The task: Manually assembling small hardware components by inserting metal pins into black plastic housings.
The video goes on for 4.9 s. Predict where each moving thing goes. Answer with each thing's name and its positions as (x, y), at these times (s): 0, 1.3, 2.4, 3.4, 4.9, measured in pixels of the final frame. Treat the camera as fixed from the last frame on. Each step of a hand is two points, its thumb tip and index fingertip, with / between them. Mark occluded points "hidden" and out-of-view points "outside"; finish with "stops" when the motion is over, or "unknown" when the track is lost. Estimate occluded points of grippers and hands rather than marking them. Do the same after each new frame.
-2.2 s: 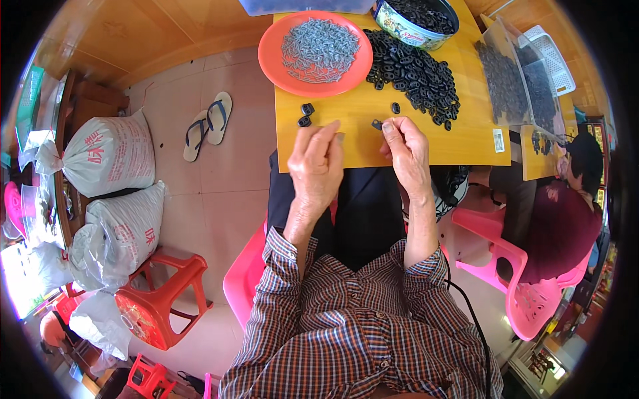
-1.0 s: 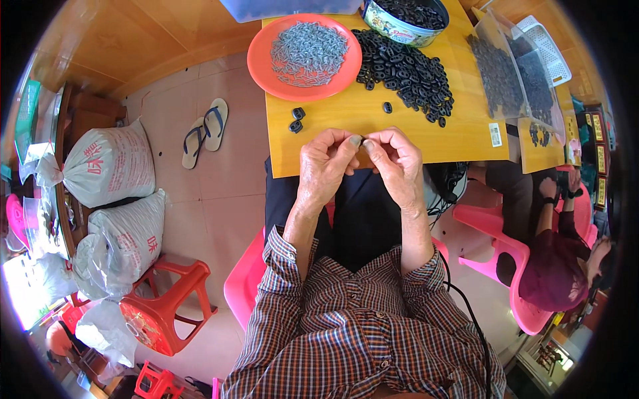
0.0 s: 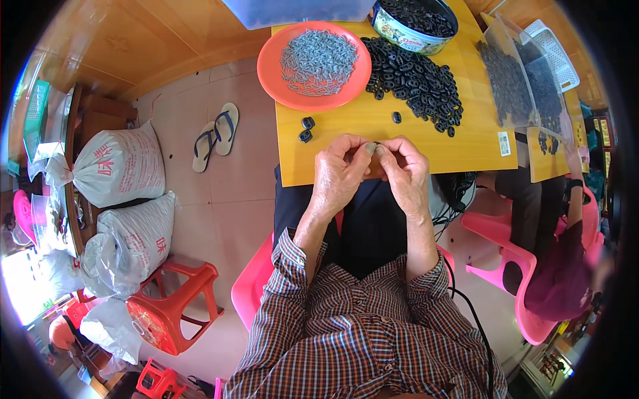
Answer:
black plastic housing: (376, 146) (383, 136) (387, 134) (396, 132) (385, 133)
left hand: (367, 145)/(368, 147) (339, 104)/(343, 95) (383, 107)/(384, 101) (379, 109)/(381, 98) (356, 123)/(351, 111)
right hand: (381, 148)/(379, 150) (386, 138)/(387, 140) (389, 136)/(389, 139) (401, 134)/(397, 136) (392, 134)/(387, 139)

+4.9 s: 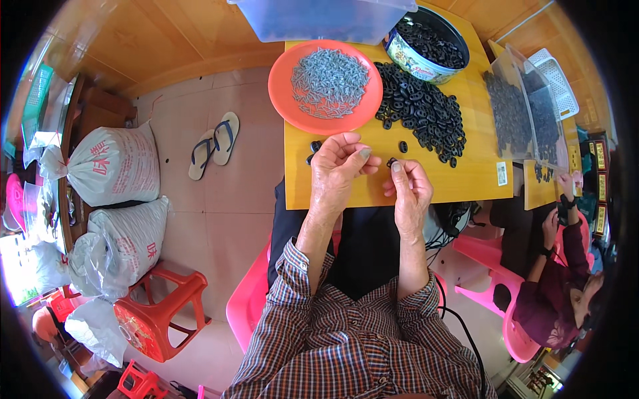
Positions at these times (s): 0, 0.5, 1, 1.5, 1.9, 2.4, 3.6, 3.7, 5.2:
black plastic housing: (391, 162) (390, 162) (392, 163) (388, 163) (386, 163) (386, 165) (389, 160) (389, 160) (418, 159)
left hand: (363, 150)/(359, 137) (359, 141)/(353, 132) (372, 158)/(370, 144) (373, 161)/(372, 144) (374, 162)/(372, 146) (373, 163)/(374, 150) (378, 160)/(377, 157) (378, 160)/(377, 157) (402, 150)/(399, 142)
right hand: (398, 163)/(392, 168) (395, 165)/(390, 168) (397, 166)/(392, 169) (394, 166)/(388, 171) (392, 166)/(387, 172) (390, 168)/(390, 174) (395, 163)/(389, 169) (395, 163)/(389, 169) (423, 163)/(417, 167)

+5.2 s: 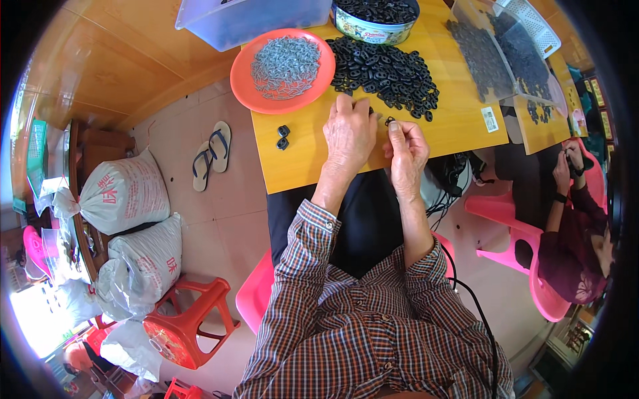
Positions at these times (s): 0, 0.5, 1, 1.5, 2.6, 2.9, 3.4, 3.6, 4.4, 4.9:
black plastic housing: (389, 121) (391, 121) (389, 120) (368, 130) (362, 133) (362, 133) (362, 135) (362, 135) (362, 133) (304, 151)
black plastic housing: hidden (362, 122) (352, 127) (353, 128) (356, 131) (356, 131) (357, 134) (357, 134) (358, 132) (303, 150)
left hand: (372, 117)/(367, 110) (361, 129)/(360, 115) (352, 137)/(349, 117) (351, 138)/(350, 117) (354, 141)/(354, 121) (355, 140)/(355, 122) (356, 143)/(357, 125) (356, 143)/(357, 125) (357, 142)/(358, 127) (312, 154)/(299, 148)
right hand: (394, 124)/(391, 129) (395, 124)/(391, 127) (394, 121)/(391, 126) (373, 134)/(372, 137) (366, 135)/(364, 140) (366, 136)/(365, 140) (367, 136)/(366, 141) (366, 136)/(366, 143) (368, 133)/(367, 143) (359, 140)/(360, 142)

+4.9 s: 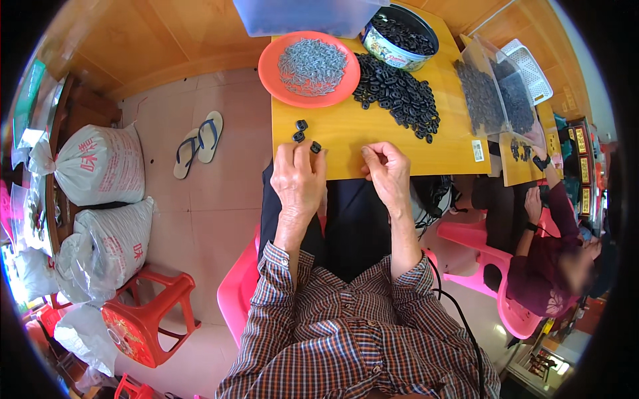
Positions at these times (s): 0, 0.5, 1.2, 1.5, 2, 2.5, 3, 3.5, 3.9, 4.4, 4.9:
black plastic housing: (316, 148) (308, 149) (309, 149) (310, 148) (309, 148) (309, 148) (310, 148) hidden hidden hidden (303, 150)
black plastic housing: (316, 147) (308, 148) (309, 148) (310, 148) (309, 148) (309, 148) (310, 148) hidden hidden hidden (303, 150)
black plastic housing: hidden hidden (357, 99) (362, 122) (361, 127) (360, 124) (363, 124) (366, 127) (376, 128) stops
black plastic housing: hidden (367, 105) (366, 138) (366, 148) stops
right hand: (366, 148)/(365, 150) (370, 114)/(369, 103) (369, 114)/(365, 101) (372, 127)/(369, 120) (368, 132)/(370, 127) (368, 132)/(368, 126) (370, 127)/(372, 121) (370, 130)/(374, 128) (375, 132)/(377, 124) stops

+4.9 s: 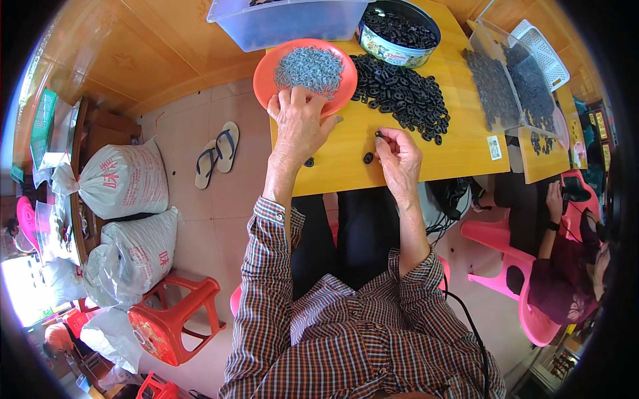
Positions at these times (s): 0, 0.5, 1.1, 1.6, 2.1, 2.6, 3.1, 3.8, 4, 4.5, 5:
black plastic housing: (378, 134) (378, 134) (378, 134) (379, 132) (386, 138) (382, 147) (377, 147) (377, 148) (377, 148) (374, 148) (395, 147)
small metal pin: hidden hidden hidden hidden (371, 137) (374, 151) (372, 150) (373, 151) (374, 151) (370, 151) (388, 148)
left hand: (334, 120)/(325, 104) (338, 119)/(325, 100) (338, 118)/(327, 101) (335, 110)/(332, 107) (361, 135)/(361, 131) (366, 149)/(367, 145) (364, 150)/(365, 140) (365, 151)/(366, 143) (366, 152)/(366, 145) (364, 150)/(364, 142) (359, 157)/(360, 147)
right hand: (379, 139)/(381, 130) (379, 139)/(381, 130) (380, 140)/(380, 131) (381, 139)/(382, 132) (388, 143)/(388, 137) (388, 152)/(386, 145) (382, 152)/(381, 146) (382, 152)/(381, 147) (382, 154)/(382, 149) (378, 153)/(378, 147) (397, 153)/(397, 147)

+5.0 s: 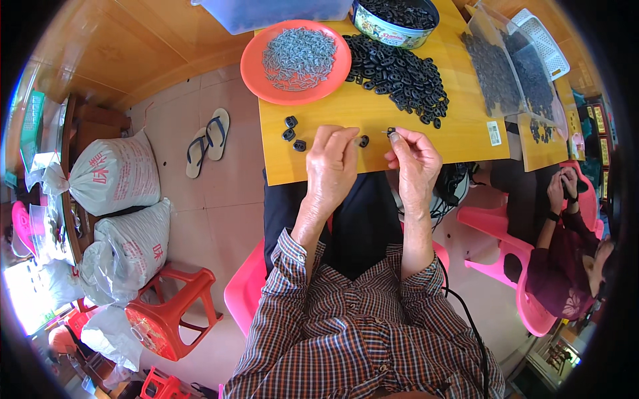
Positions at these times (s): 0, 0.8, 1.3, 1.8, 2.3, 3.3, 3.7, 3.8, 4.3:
black plastic housing: (391, 131) (377, 134) (369, 130) (358, 127) (356, 127) stops
black plastic housing: (363, 142) (346, 129) (339, 128) (344, 131) stops
small metal pin: (384, 132) (370, 136) (361, 133) (351, 129) (352, 129) hidden hidden hidden hidden
left hand: (353, 141)/(354, 130) (344, 136)/(343, 122) (334, 133)/(337, 116) (338, 136)/(343, 121) (340, 139)/(346, 122) stops
right hand: (394, 136)/(394, 131) (382, 140)/(383, 133) (373, 138)/(374, 126) (363, 134)/(363, 124) (361, 134)/(361, 123) (359, 135)/(358, 126) stops

